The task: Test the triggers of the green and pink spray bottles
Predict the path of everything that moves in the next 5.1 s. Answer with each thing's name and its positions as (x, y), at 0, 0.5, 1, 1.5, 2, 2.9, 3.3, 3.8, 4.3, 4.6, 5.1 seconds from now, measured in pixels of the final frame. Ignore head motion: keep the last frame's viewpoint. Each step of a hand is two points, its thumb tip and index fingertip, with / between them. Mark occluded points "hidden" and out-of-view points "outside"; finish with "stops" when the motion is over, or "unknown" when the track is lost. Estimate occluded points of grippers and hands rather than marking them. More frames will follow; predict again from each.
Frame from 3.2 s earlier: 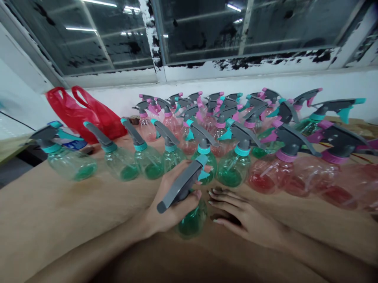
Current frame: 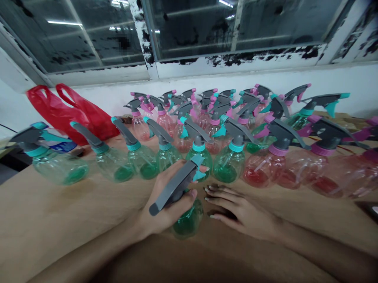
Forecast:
green spray bottle with grey and teal trigger: (184, 202) (183, 202) (183, 202) (184, 204) (185, 206) (127, 226) (48, 205) (74, 178) (81, 171) (76, 171) (77, 164)
green spray bottle with grey and teal trigger: (109, 157) (109, 157) (109, 157) (109, 157) (109, 157) (109, 157) (109, 157) (110, 165) (113, 163) (111, 164) (94, 191)
left hand: (194, 191)/(211, 171) (195, 191)/(212, 168) (193, 189)/(204, 180) unknown
right hand: (216, 218)/(205, 201) (215, 218)/(206, 201) (215, 218)/(206, 201) (215, 218)/(205, 200) (215, 218)/(205, 201) (188, 219)/(184, 205) (62, 175)/(76, 162) (67, 141)/(83, 128) (81, 136)/(93, 133) (77, 136)/(84, 127) (47, 159)/(62, 148)

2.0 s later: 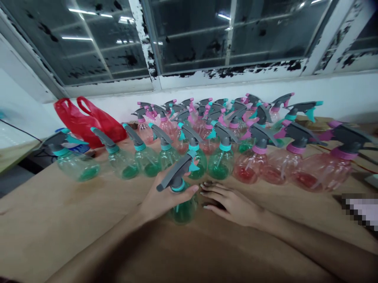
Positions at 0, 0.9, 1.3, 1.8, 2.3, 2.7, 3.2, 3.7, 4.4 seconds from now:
green spray bottle with grey and teal trigger: (181, 193) (135, 210) (72, 194) (91, 175) (96, 169) (92, 169) (93, 162) stops
green spray bottle with grey and teal trigger: (119, 156) (119, 156) (119, 156) (120, 164) (122, 162) (121, 163) (107, 184) (152, 203) (198, 201)
left hand: (197, 185)/(196, 163) (136, 223)/(131, 197) (72, 201)/(65, 189) (92, 179)/(84, 170) (96, 172)/(86, 163) (94, 173)/(81, 162) (93, 212)/(75, 188) (141, 241)/(130, 207) (204, 233)/(201, 190)
right hand: (208, 208)/(200, 194) (185, 208)/(182, 197) (92, 165)/(100, 157) (89, 142)/(101, 133) (99, 139)/(107, 136) (96, 139)/(101, 132) (78, 156)/(87, 148) (113, 193)/(142, 156) (199, 242)/(200, 193)

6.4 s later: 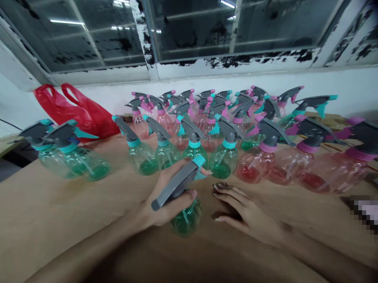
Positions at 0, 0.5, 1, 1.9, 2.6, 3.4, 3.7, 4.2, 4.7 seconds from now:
left hand: (193, 192)/(206, 180) (194, 190)/(210, 172) (195, 189)/(211, 173) (195, 189)/(209, 175) (195, 188)/(204, 173) (198, 187)/(209, 171) (198, 185)/(208, 170) (199, 184)/(208, 172) (196, 184)/(204, 172)

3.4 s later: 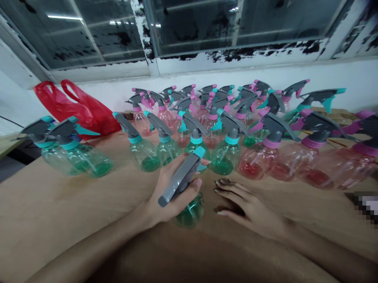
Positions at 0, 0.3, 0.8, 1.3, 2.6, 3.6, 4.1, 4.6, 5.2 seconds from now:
left hand: (200, 182)/(211, 167) (201, 180)/(211, 165) (201, 180)/(210, 167) (198, 180)/(207, 168) (198, 179)/(207, 164) (199, 178)/(208, 162) (199, 178)/(208, 161) (198, 178)/(203, 167) (200, 174)/(206, 159)

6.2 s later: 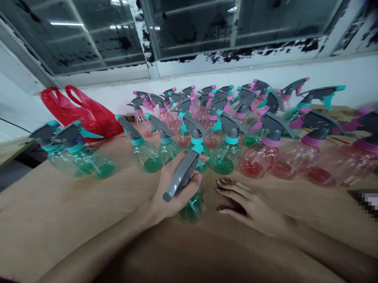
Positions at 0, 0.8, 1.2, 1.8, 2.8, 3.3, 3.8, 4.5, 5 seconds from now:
green spray bottle with grey and teal trigger: (189, 189) (188, 192) (187, 195) (183, 202) (108, 167) (112, 161) (113, 157) stops
green spray bottle with grey and teal trigger: (143, 149) (143, 149) (143, 149) (143, 149) (140, 156) (140, 158) (134, 180) (150, 229) (186, 202)
left hand: (202, 174)/(207, 157) (202, 178)/(206, 165) (206, 190)/(201, 156) (190, 217)/(190, 186) (117, 169)/(103, 162) (120, 161)/(105, 153) (105, 190)/(94, 169) (163, 205)/(171, 184) (194, 190)/(207, 178)
right hand: (224, 212)/(216, 192) (223, 211)/(216, 192) (223, 211)/(216, 192) (218, 208)/(213, 192) (131, 158)/(145, 143) (131, 160)/(143, 140) (119, 181)/(141, 163) (163, 262)/(176, 202) (220, 228)/(212, 196)

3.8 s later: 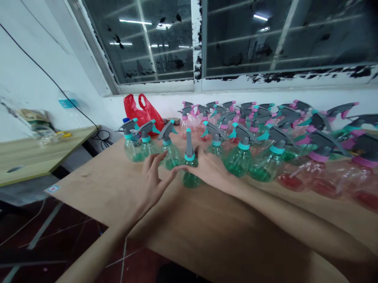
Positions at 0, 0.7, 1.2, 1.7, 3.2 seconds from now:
green spray bottle with grey and teal trigger: (190, 166) (219, 199) (243, 187) hidden (244, 181)
left hand: (176, 168)/(169, 151) (231, 182)/(233, 170) (251, 178)/(261, 171) unknown
right hand: (183, 164)/(194, 154) (223, 228)/(226, 189) (262, 221)/(252, 194) (261, 218)/(251, 193) (263, 209)/(255, 192)

